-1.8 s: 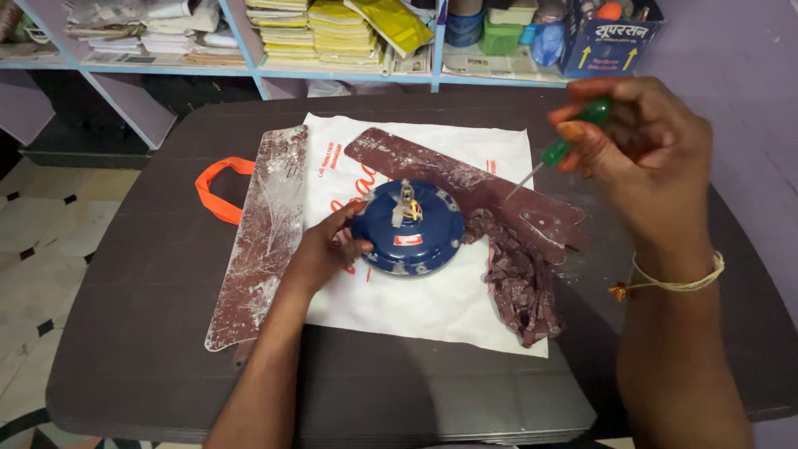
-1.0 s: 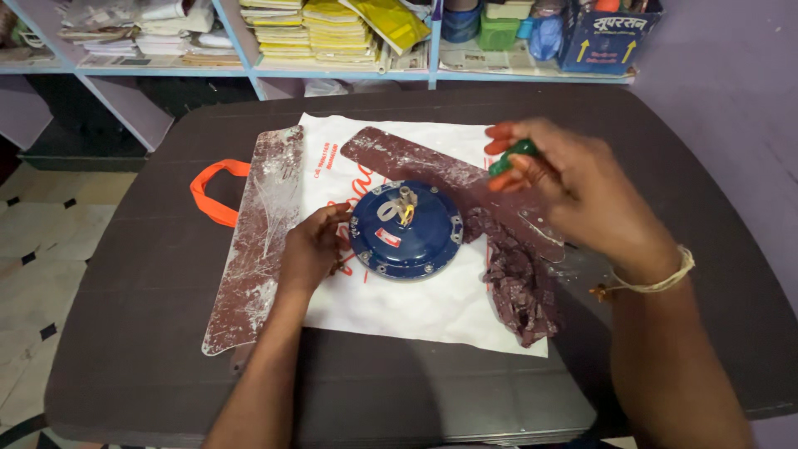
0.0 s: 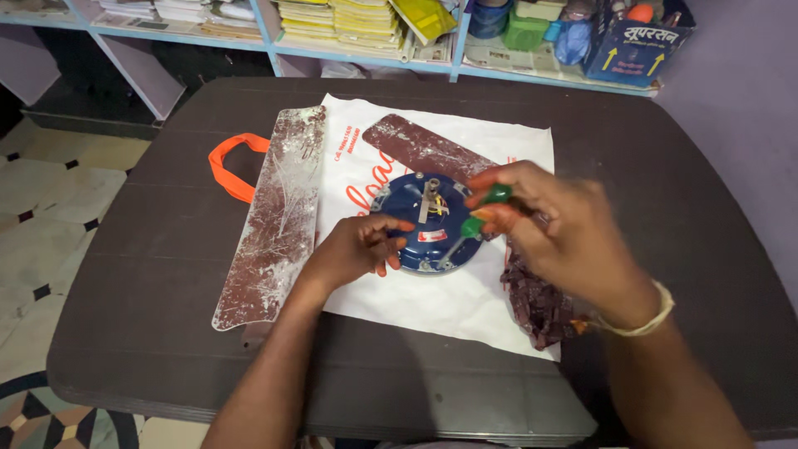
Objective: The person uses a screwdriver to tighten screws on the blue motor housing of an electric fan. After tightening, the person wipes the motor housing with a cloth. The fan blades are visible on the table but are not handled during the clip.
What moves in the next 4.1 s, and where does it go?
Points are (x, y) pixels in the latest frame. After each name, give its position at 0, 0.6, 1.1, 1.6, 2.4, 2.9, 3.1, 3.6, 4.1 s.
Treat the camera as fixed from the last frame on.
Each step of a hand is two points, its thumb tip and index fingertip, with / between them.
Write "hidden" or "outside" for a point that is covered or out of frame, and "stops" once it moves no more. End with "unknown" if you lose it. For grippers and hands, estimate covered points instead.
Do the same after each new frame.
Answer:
green-handled screwdriver: (471, 228) (455, 230) (457, 229) (455, 231) (458, 230) (446, 229) (440, 240) (445, 242) hidden
right hand: (490, 204)/(475, 184) (470, 215)/(460, 193) (470, 214)/(458, 195) (468, 218)/(458, 196) (475, 214)/(460, 189) (458, 215)/(451, 184) (446, 232)/(432, 202) (463, 237)/(435, 226) (433, 273)/(401, 273)

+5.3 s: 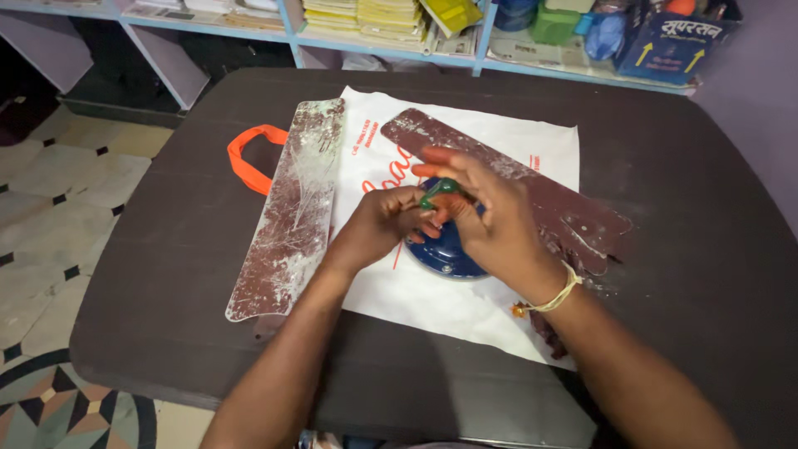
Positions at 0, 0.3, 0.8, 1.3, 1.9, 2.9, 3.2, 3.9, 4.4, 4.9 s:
green-handled screwdriver: (429, 200) (426, 195) (427, 178) (425, 184) (423, 177) (418, 182) (396, 186) (427, 185) (421, 191) (414, 202)
left hand: (430, 215)/(439, 213) (422, 203)/(420, 203) (413, 205)/(416, 196) (413, 202)/(415, 199) (414, 195)/(417, 195) (419, 203)/(424, 196) (413, 195)/(420, 185) (428, 207)/(435, 200) (418, 207)/(424, 206) (424, 215)/(419, 213)
right hand: (452, 199)/(441, 151) (435, 174)/(438, 153) (431, 152)/(430, 140) (418, 157)/(434, 149) (433, 150)/(443, 144) (428, 155)/(439, 155) (408, 175)/(397, 161) (428, 159)/(426, 134) (425, 178)/(410, 124) (430, 190)/(419, 130)

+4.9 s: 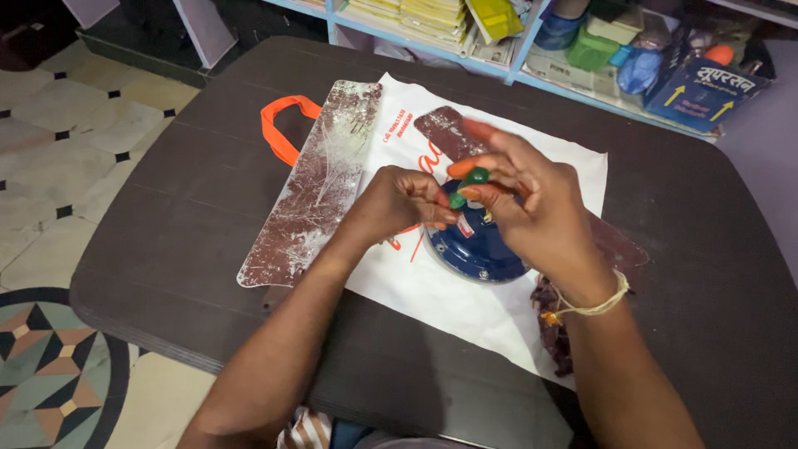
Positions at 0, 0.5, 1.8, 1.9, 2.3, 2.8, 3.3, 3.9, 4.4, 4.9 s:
green-handled screwdriver: (458, 198) (457, 191) (471, 196) (471, 194) (470, 185) (478, 192) (482, 192) (433, 254) (439, 270) (439, 270)
left hand: (451, 214)/(446, 212) (452, 215)/(437, 205) (436, 233)/(442, 217) (437, 237)/(444, 218) (439, 232)/(440, 209) (436, 233)/(433, 221) (446, 235)/(439, 225) (398, 207)/(406, 197) (400, 171)/(405, 167) (393, 164)/(401, 158)
right hand: (476, 189)/(477, 126) (474, 179)/(465, 153) (490, 182)/(478, 153) (474, 178)/(474, 141) (482, 174)/(477, 139) (483, 171)/(491, 136) (487, 170)/(495, 137) (413, 227)/(410, 201) (417, 258)/(418, 241) (412, 244)/(416, 237)

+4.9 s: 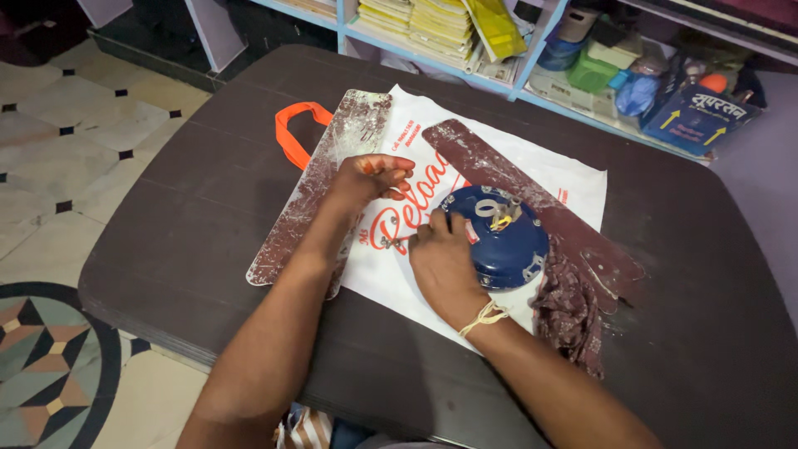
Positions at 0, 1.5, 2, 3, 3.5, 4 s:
blue fan motor housing: (494, 237) (494, 237) (494, 237) (494, 237) (494, 237) (521, 236)
maroon checked cloth: (569, 309) (569, 309) (569, 309) (569, 309) (569, 309) (610, 261)
left hand: (402, 173)/(410, 167) (433, 190)/(436, 181) (435, 201)/(446, 185) (402, 228)/(413, 214) (438, 220)/(454, 168) (494, 245)/(507, 216)
right hand: (419, 251)/(422, 245) (461, 192)/(465, 171) (453, 200)/(449, 178) (485, 184)/(483, 158) (588, 265)/(598, 230) (602, 279)/(607, 253)

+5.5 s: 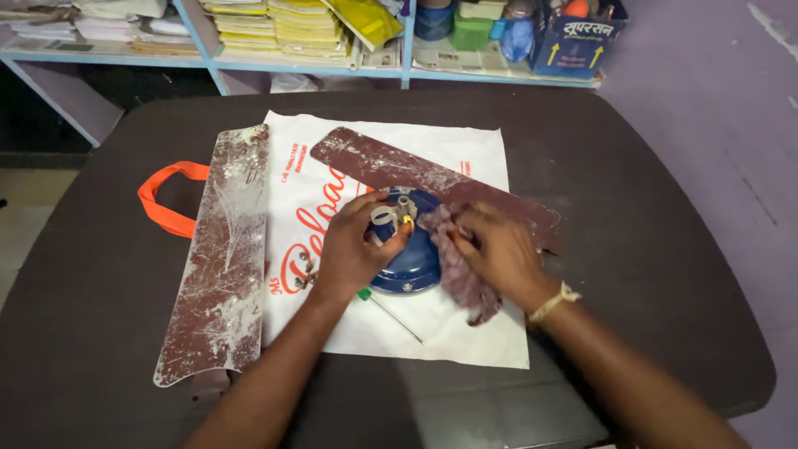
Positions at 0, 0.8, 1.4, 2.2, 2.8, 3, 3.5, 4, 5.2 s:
maroon checked cloth: (461, 262) (406, 305) (432, 270) (414, 292) (371, 295) (430, 300) (449, 238) (469, 242) (476, 259)
left hand: (406, 233)/(389, 206) (364, 211)/(358, 192) (363, 209)/(370, 203) (367, 209)/(374, 204) (356, 207)/(371, 204) (358, 206)/(369, 199) (386, 216)/(387, 202) (416, 237)/(390, 193) (428, 240)/(399, 197)
right hand: (457, 239)/(462, 233) (422, 307)/(415, 299) (445, 283)/(434, 270) (435, 303)/(412, 294) (396, 317)/(379, 305) (450, 323)/(434, 308) (434, 295)/(424, 277) (451, 252)/(453, 248) (464, 253)/(461, 247)

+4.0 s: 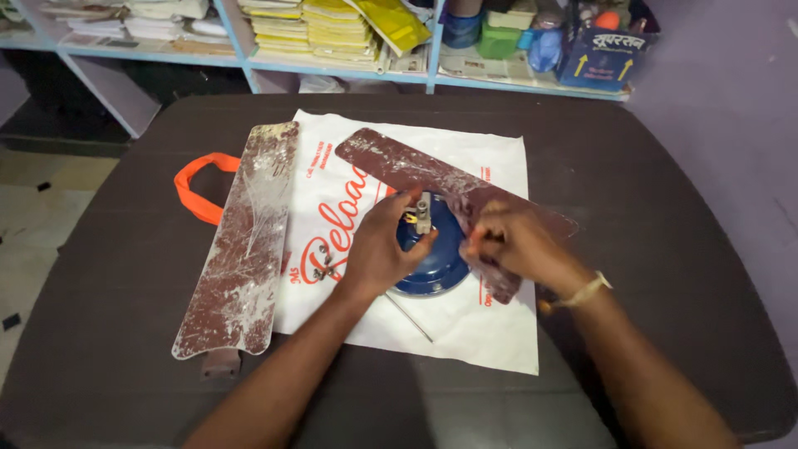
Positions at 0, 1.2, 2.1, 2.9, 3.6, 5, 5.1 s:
maroon checked cloth: (489, 243) (498, 261) (483, 262) (463, 282) (429, 292) (478, 299) (477, 286)
left hand: (436, 235)/(414, 190) (447, 239)/(422, 195) (437, 228)/(417, 195) (413, 217)/(412, 211) (448, 248)/(413, 197) (398, 219)/(389, 190) (396, 213)/(392, 189)
right hand: (469, 253)/(471, 249) (481, 255)/(479, 249) (467, 228)/(472, 215) (474, 245)/(465, 237) (426, 319)/(423, 300) (474, 270)/(469, 258) (473, 250)/(472, 242)

